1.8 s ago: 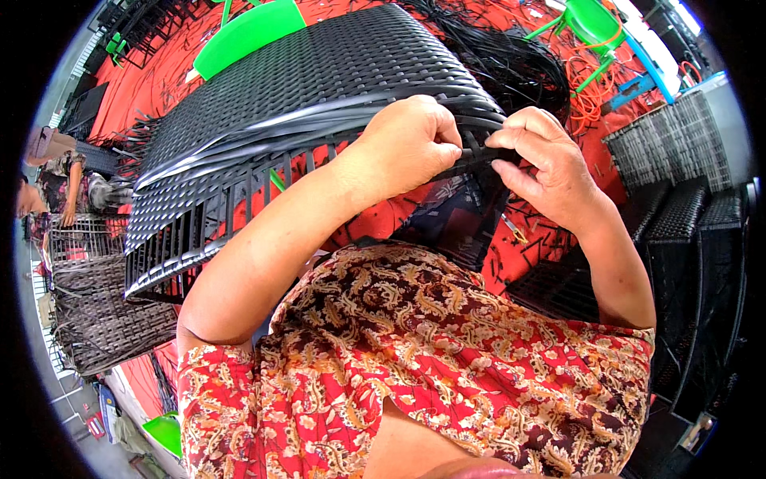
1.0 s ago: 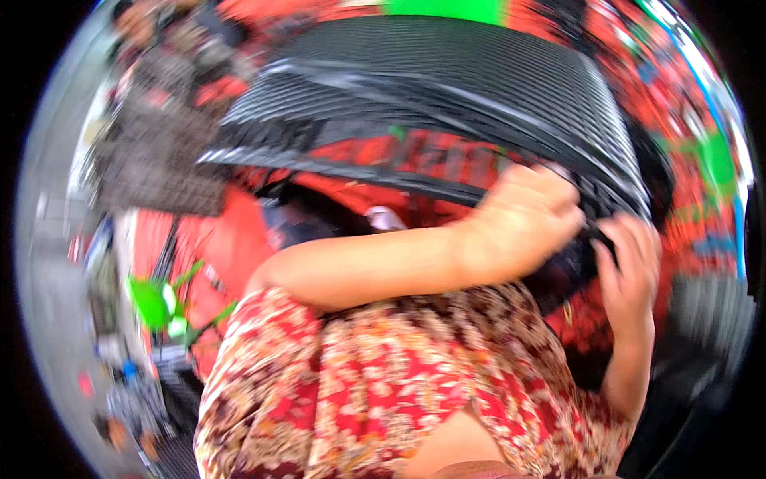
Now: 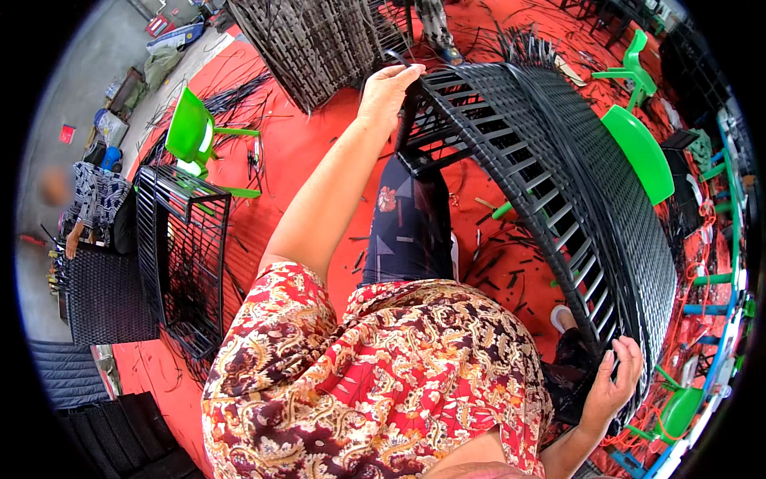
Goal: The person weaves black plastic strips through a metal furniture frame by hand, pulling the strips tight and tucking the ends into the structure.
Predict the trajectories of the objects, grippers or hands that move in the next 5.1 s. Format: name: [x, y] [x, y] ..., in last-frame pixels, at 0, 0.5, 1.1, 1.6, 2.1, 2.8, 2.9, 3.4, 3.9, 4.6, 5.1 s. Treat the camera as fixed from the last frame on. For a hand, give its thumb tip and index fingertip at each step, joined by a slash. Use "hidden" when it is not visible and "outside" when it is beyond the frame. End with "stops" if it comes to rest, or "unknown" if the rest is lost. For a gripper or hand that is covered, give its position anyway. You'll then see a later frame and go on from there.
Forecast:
black plastic weaving strip: [401, 60] [375, 47] [386, 72] [542, 212] [568, 202] [570, 232] [573, 230] [576, 242] [521, 147] [505, 141] [481, 99]
left hand: [419, 66]/[422, 69] [408, 67]/[413, 71] [410, 73]/[406, 71] [529, 201]/[537, 194] [560, 197]/[570, 194] [557, 217]/[563, 214] [558, 216]/[567, 213] [558, 228]/[578, 224] [502, 137]/[514, 128] [491, 132]/[502, 118] [459, 95]/[474, 86]
right hand: [612, 354]/[617, 344] [605, 364]/[607, 357] [578, 316]/[599, 299] [550, 233]/[563, 214] [565, 217]/[576, 211] [579, 249]/[587, 237] [582, 253]/[592, 241] [576, 259]/[593, 250] [535, 172]/[550, 160] [517, 160]/[529, 152] [493, 120]/[511, 119]

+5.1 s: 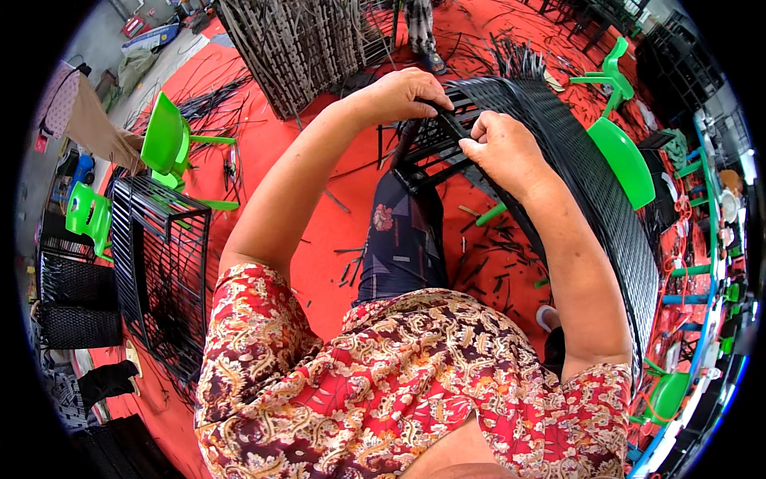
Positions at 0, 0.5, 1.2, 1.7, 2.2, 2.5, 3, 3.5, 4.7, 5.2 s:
black plastic weaving strip: [452, 122] [443, 117] [421, 102] [422, 103] [418, 98] [415, 100] [527, 248] [594, 405] hidden hidden
left hand: [431, 118]/[446, 108] [426, 113]/[439, 99] [408, 69]/[406, 66] [408, 67]/[407, 61] [402, 62]/[397, 61] [402, 67]/[396, 63] [361, 80]/[368, 75] [505, 235]/[528, 226] [560, 348]/[555, 341] [568, 352]/[569, 337]
right hand: [465, 144]/[482, 141] [465, 149]/[481, 144] [447, 129]/[462, 120] [444, 128]/[457, 123] [440, 123]/[454, 120] [436, 126]/[451, 121] [401, 160]/[409, 155] [583, 408]/[599, 406] [573, 375]/[583, 365] [571, 375]/[581, 370]

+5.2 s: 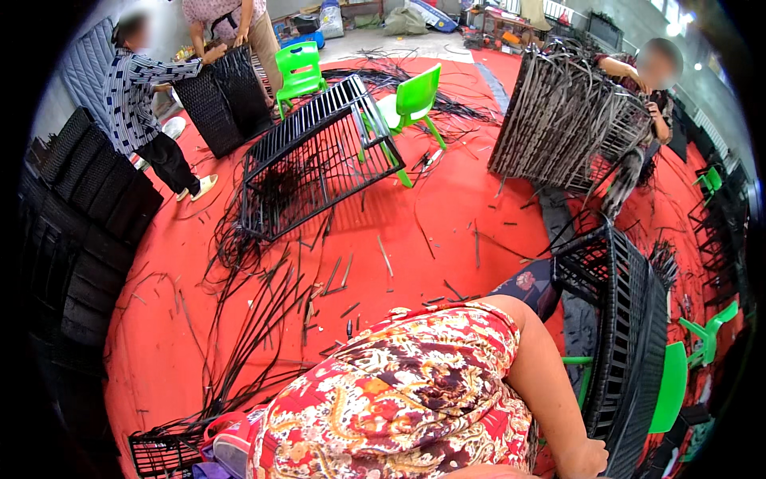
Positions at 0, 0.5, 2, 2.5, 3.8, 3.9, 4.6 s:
left hand: outside/[576, 476] [564, 478]/[580, 468] [585, 467]/[592, 454] [583, 467]/[591, 455] [581, 464]/[587, 451] [581, 464]/[587, 451] [302, 84]/[289, 86]
right hand: outside outside [565, 473]/outside outside [565, 474]/outside [565, 474]/outside [571, 478]/outside

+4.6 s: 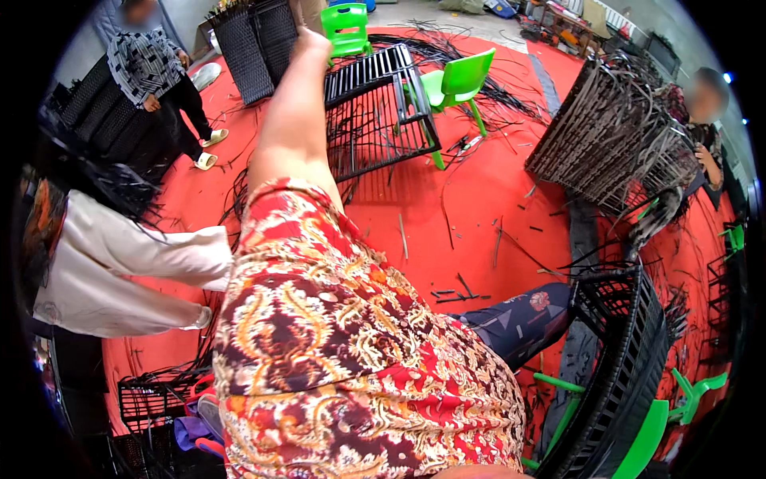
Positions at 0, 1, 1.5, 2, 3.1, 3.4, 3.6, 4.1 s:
left hand: [334, 44]/[319, 45] [473, 314]/[470, 313] [473, 306]/[470, 304] [421, 240]/[425, 229] [536, 339]/[549, 343] outside outside outside

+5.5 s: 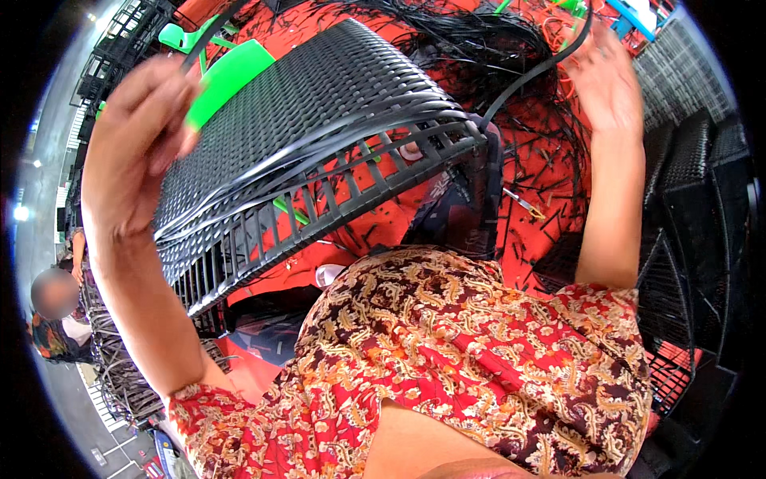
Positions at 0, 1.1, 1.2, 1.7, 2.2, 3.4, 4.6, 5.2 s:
black plastic weaving strip: [539, 69] [485, 95] [504, 84] [469, 117] [493, 107] [480, 108] [446, 157] [473, 141]
left hand: [179, 79]/[194, 83] [357, 137]/[350, 161] [402, 120]/[391, 139] [419, 120]/[418, 110] [429, 141]/[419, 140] [415, 131]/[420, 131] [440, 174]/[438, 174] [436, 186]/[435, 177]
right hand: [613, 39]/[592, 24] [604, 82]/[590, 93] [612, 98]/[602, 111] [506, 99]/[523, 113] [527, 82]/[546, 85] [497, 103]/[498, 101] [455, 168]/[463, 158] [531, 116]/[519, 123]

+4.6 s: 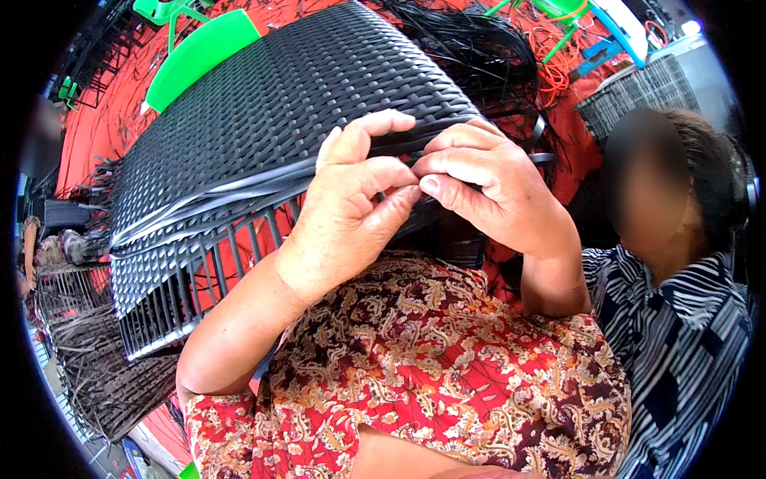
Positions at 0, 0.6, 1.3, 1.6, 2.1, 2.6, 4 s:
black plastic weaving strip: [418, 175] [447, 159] [425, 166] [421, 171] [508, 149] [383, 180] [332, 193]
left hand: [411, 193]/[408, 192] [406, 205]/[405, 195] [400, 179]/[402, 163] [412, 184]/[411, 170] [406, 176]/[407, 180] [376, 196]/[376, 194] [319, 216]/[318, 208]
right hand: [427, 188]/[436, 177] [511, 136]/[497, 141] [442, 159]/[463, 156] [428, 168]/[435, 159] [615, 156]/[601, 154] [399, 191]/[402, 176] [348, 194]/[369, 187]

